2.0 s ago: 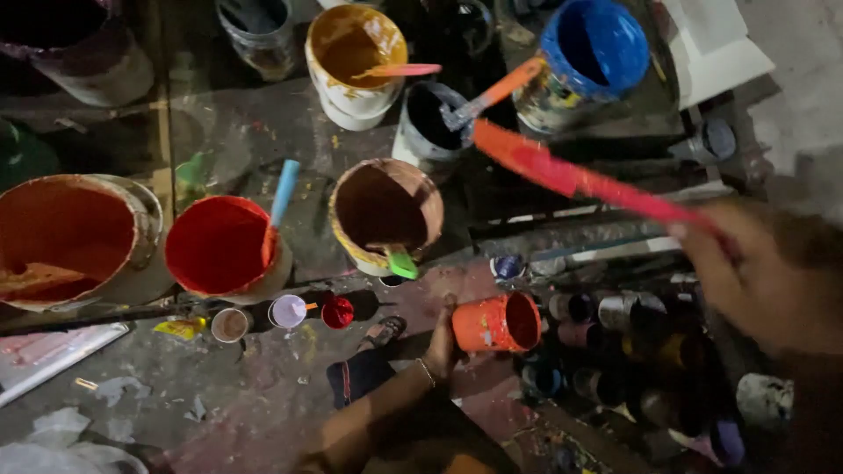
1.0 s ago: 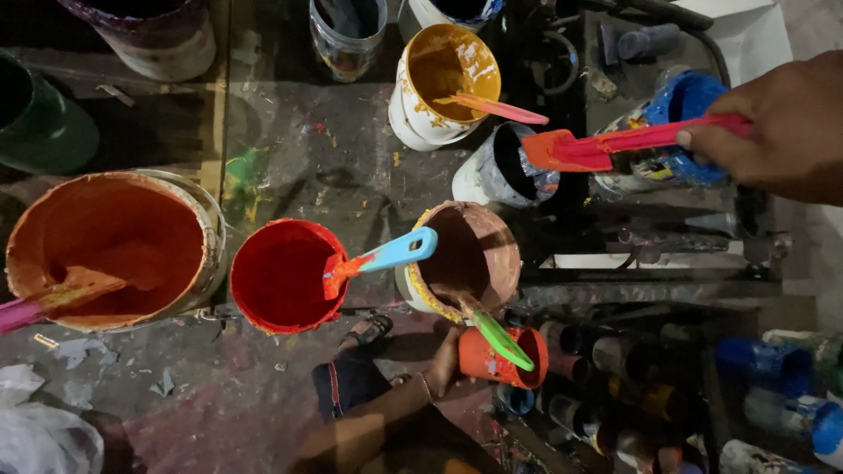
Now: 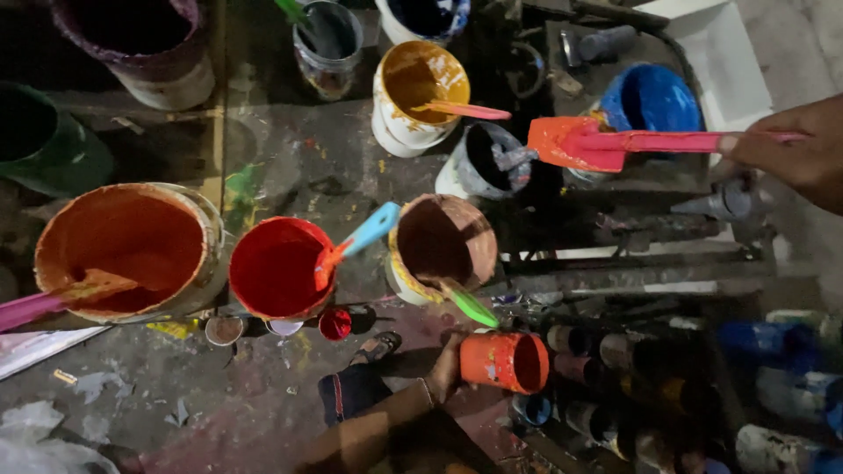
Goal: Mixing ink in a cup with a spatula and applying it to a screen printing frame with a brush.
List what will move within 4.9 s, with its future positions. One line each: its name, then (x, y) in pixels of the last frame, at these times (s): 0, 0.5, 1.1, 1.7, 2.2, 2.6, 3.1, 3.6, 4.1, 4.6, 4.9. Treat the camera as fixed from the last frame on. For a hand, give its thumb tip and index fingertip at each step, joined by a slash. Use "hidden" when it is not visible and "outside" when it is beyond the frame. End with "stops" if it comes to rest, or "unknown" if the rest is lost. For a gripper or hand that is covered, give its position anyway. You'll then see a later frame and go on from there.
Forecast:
orange ink cup: (504, 362) (499, 369) (388, 468) outside outside outside outside outside (10, 292) outside outside
pink-red spatula: (659, 142) (679, 418) outside outside outside outside outside outside outside hidden hidden
left hand: (463, 332)/(488, 353) (464, 338)/(496, 360) (332, 453)/(362, 432) outside outside outside outside outside outside/(7, 286) outside outside
right hand: (716, 144)/(730, 180) outside outside outside outside outside outside outside outside outside outside

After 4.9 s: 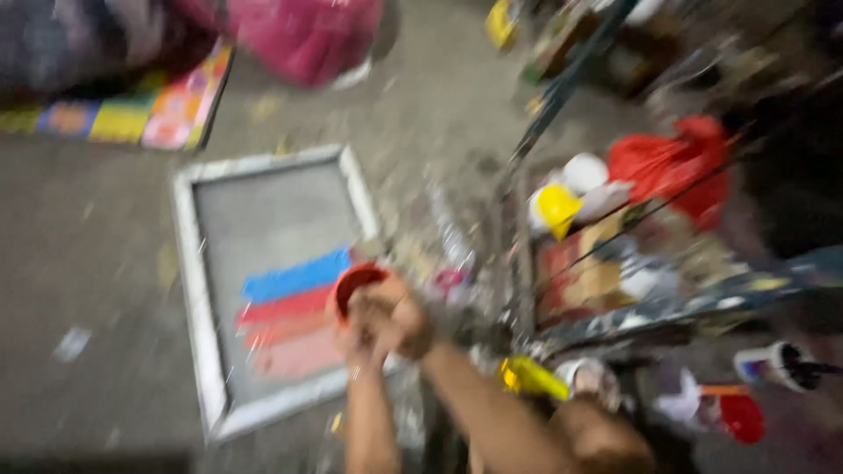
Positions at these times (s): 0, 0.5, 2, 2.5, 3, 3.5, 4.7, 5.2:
orange ink cup: (358, 292) (383, 325) (381, 306) (383, 325) (389, 315) (390, 307) (383, 337) (380, 328)
pink-red spatula: hidden hidden (416, 280) (446, 361) (441, 322) (419, 291) (434, 377) (392, 329)
left hand: (365, 299)/(358, 270) (341, 301)/(369, 272) (327, 306)/(341, 282) (330, 308)/(341, 276) (334, 301)/(349, 274) (335, 296)/(352, 275) (323, 320)/(341, 272) (334, 312)/(360, 281)
right hand: (357, 284)/(359, 306) (349, 292)/(360, 339) (456, 268)/(469, 288) (476, 372)/(505, 395) (475, 332)/(488, 353) (455, 302)/(459, 304) (442, 376)/(446, 388) (398, 301)/(428, 293)

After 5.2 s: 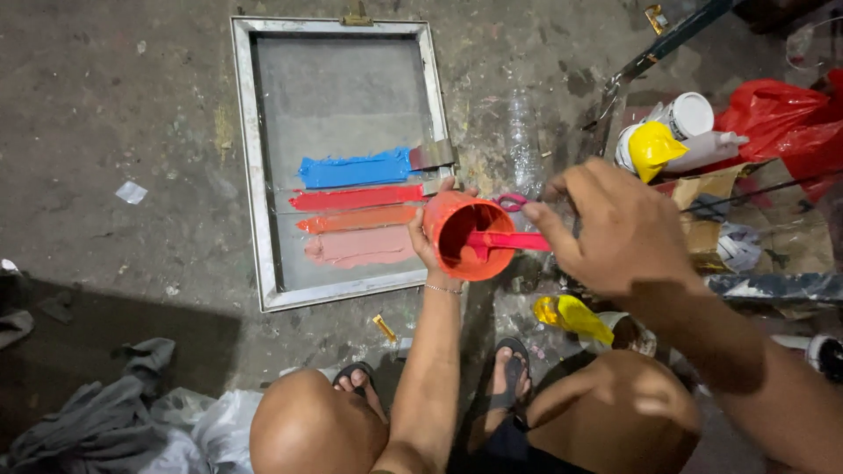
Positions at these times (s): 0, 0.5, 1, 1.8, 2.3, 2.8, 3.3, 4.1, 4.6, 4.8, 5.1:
orange ink cup: (468, 236) (475, 237) (465, 244) (465, 226) (454, 222) (449, 211) (449, 223) (457, 199) (458, 198) (456, 195) (451, 203)
pink-red spatula: (511, 241) (487, 242) hidden hidden hidden hidden hidden hidden hidden hidden hidden
left hand: (423, 210)/(453, 182) (428, 213)/(458, 182) (435, 214)/(466, 192) (428, 205)/(451, 202) (423, 204)/(446, 195) (419, 199)/(442, 189) (429, 208)/(452, 200) (425, 201)/(449, 191) (427, 198)/(454, 185) (411, 200)/(438, 181) (412, 199)/(439, 187)
right hand: (530, 212)/(560, 209) (588, 219)/(516, 263) (509, 215)/(476, 260) (488, 232)/(498, 258) (466, 214)/(480, 260) (453, 208)/(474, 251) (455, 195)/(473, 235) (453, 216)/(492, 244) (467, 207)/(492, 246) (472, 193)/(492, 241) (485, 187)/(498, 242)

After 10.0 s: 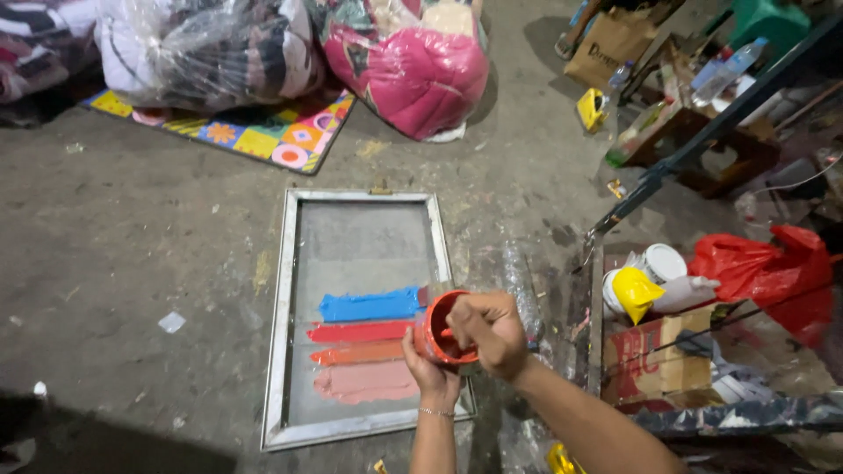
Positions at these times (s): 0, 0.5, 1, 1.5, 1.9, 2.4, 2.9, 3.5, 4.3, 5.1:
orange ink cup: (445, 329) (440, 328) (440, 325) (447, 344) (436, 356) (450, 363) (446, 368) (445, 373) (454, 367) (519, 394)
pink-red spatula: (448, 334) (450, 325) (479, 331) (482, 319) (446, 364) (448, 371) (450, 377) (453, 381) (473, 340) (503, 366)
left hand: (410, 327)/(437, 313) (402, 329)/(429, 313) (383, 330)/(404, 311) (389, 343)/(409, 316) (407, 336)/(439, 324) (408, 345)/(434, 327) (408, 350)/(438, 328) (404, 349)/(434, 328) (416, 342)/(446, 322) (485, 348)/(526, 343)
right hand: (456, 305)/(466, 347) (441, 294)/(455, 316) (501, 331)/(530, 337) (508, 315)/(529, 333) (484, 359)/(505, 377) (490, 334)/(513, 364) (479, 378)/(510, 387) (476, 387)/(510, 396) (509, 364)/(527, 366) (568, 373)/(559, 413)

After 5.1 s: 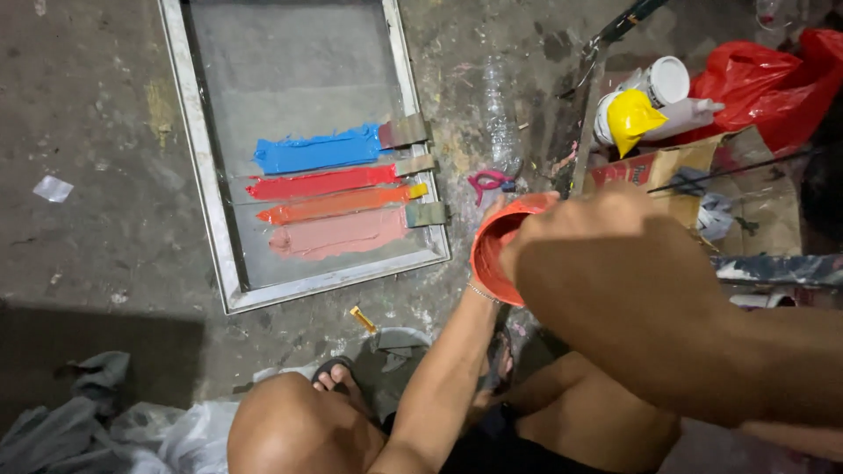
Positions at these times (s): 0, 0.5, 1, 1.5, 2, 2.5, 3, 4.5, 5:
orange ink cup: (507, 248) (517, 221) (479, 214) (499, 214) (481, 197) (449, 194) (449, 200) (467, 186) (463, 183)
pink-red spatula: (508, 238) (552, 215) (479, 194) (534, 193) (520, 181) (499, 164) (499, 177) (519, 134) (503, 120)
left hand: (471, 199)/(519, 191) (446, 207)/(471, 180) (448, 196)/(489, 186) (435, 187)/(482, 172) (419, 179)/(455, 175) (389, 193)/(419, 169) (384, 198)/(428, 169) (405, 181)/(434, 181) (402, 187)/(437, 184)
right hand: (595, 246)/(578, 294) (588, 207)/(637, 234) (530, 191)/(558, 206) (574, 180)/(612, 198) (559, 167)/(587, 180) outside (561, 203)/(587, 135) (697, 77)/(768, 10) (675, 219)/(639, 242)

